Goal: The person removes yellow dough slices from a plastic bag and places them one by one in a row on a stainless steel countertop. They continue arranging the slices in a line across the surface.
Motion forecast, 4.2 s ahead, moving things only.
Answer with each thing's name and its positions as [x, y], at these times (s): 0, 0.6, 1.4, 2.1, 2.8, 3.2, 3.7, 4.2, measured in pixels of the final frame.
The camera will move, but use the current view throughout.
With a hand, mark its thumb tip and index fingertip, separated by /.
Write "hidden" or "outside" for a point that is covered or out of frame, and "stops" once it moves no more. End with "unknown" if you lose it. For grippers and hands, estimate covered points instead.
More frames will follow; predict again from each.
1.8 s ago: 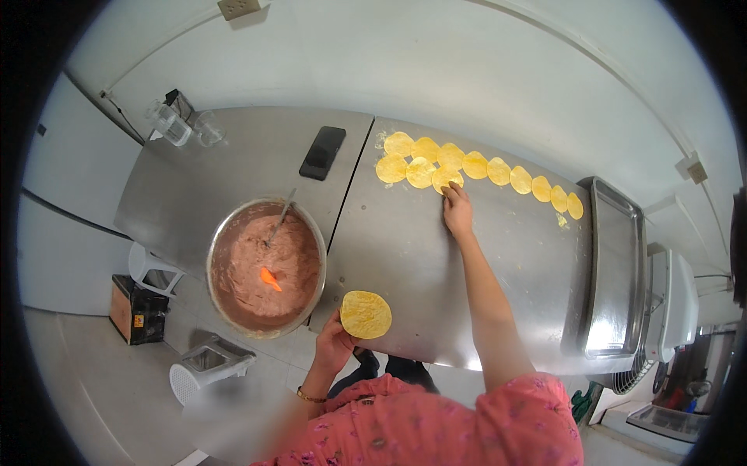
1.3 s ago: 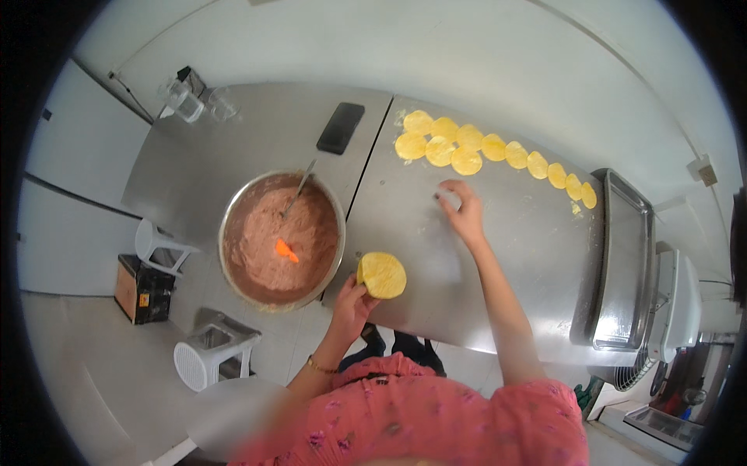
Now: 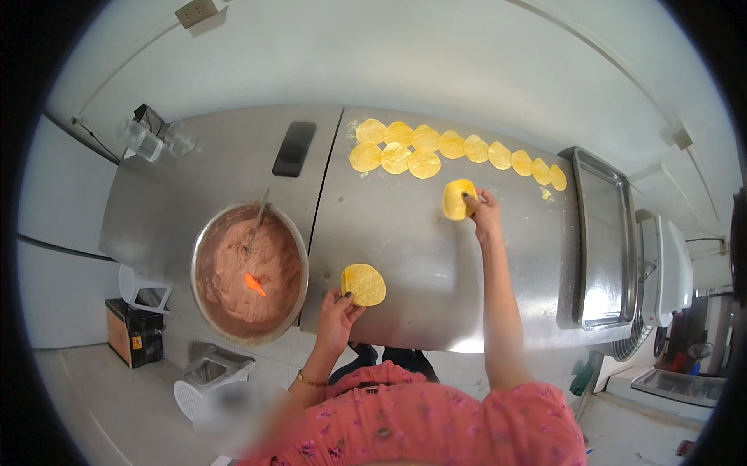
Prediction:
round yellow dough slice: [459, 199] [451, 171] stops
round yellow dough slice: hidden hidden hidden hidden hidden [390, 282] [477, 209] [474, 164]
left hand: [347, 295]/[346, 290] [343, 301]/[341, 297] [348, 297]/[348, 289] [340, 300]/[343, 291] [360, 292]/[362, 283] [362, 286]/[364, 276] [354, 287]/[357, 279] [353, 292]/[356, 286]
right hand: [464, 195]/[466, 191] [453, 186]/[456, 174] [435, 212]/[442, 190] [394, 252]/[397, 234] [380, 286]/[379, 280] [411, 276]/[410, 270] [484, 213]/[493, 197] [483, 186]/[490, 178]

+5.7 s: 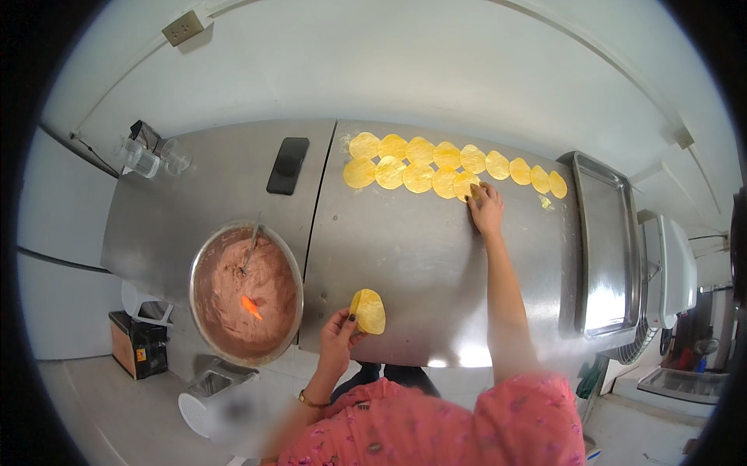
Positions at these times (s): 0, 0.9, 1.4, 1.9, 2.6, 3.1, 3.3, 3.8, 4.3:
stack of yellow dough slices: [368, 311] [358, 315] [355, 315] [353, 328] [377, 322] [427, 321] [427, 323] [429, 321] [426, 303]
round yellow dough slice: hidden hidden hidden hidden [439, 301] [500, 188] [492, 190] [493, 189] [499, 192]
left hand: [352, 317]/[355, 310] [342, 323]/[346, 315] [343, 324]/[347, 316] [346, 335]/[351, 325] [361, 327]/[366, 319] [413, 327]/[415, 320] [413, 330]/[413, 321] [415, 328]/[414, 320] [418, 310]/[418, 303]
right hand: [472, 197]/[477, 184] [475, 194]/[478, 182] [378, 302]/[380, 292] [365, 335]/[361, 330] [460, 297]/[446, 284] [511, 195]/[520, 182] [494, 202]/[499, 190] [495, 203]/[500, 193] [436, 311]/[438, 298]

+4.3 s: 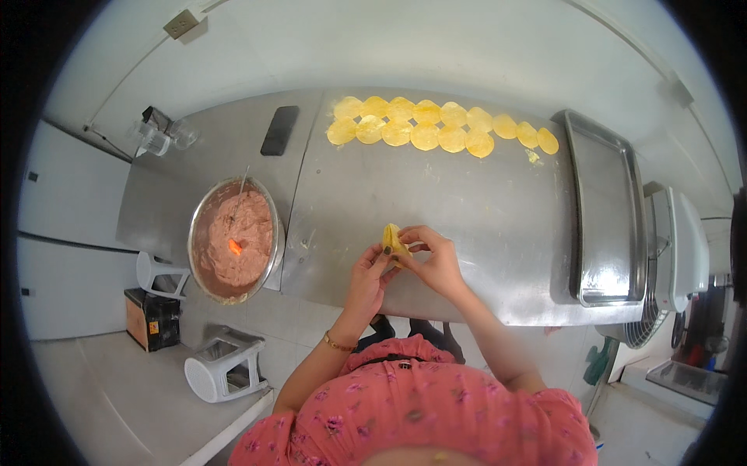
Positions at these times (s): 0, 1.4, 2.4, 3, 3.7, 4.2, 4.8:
stack of yellow dough slices: [393, 243] [395, 254] [399, 246] [403, 256] [408, 255] [411, 254] [406, 257]
round yellow dough slice: hidden hidden hidden [509, 201] [522, 156] stops
right hand: [401, 250]/[404, 238] [520, 149]/[530, 139] [411, 249]/[413, 234] [514, 196]/[511, 187] [523, 170]/[524, 163] [521, 169]/[524, 162] [517, 165]/[523, 160]

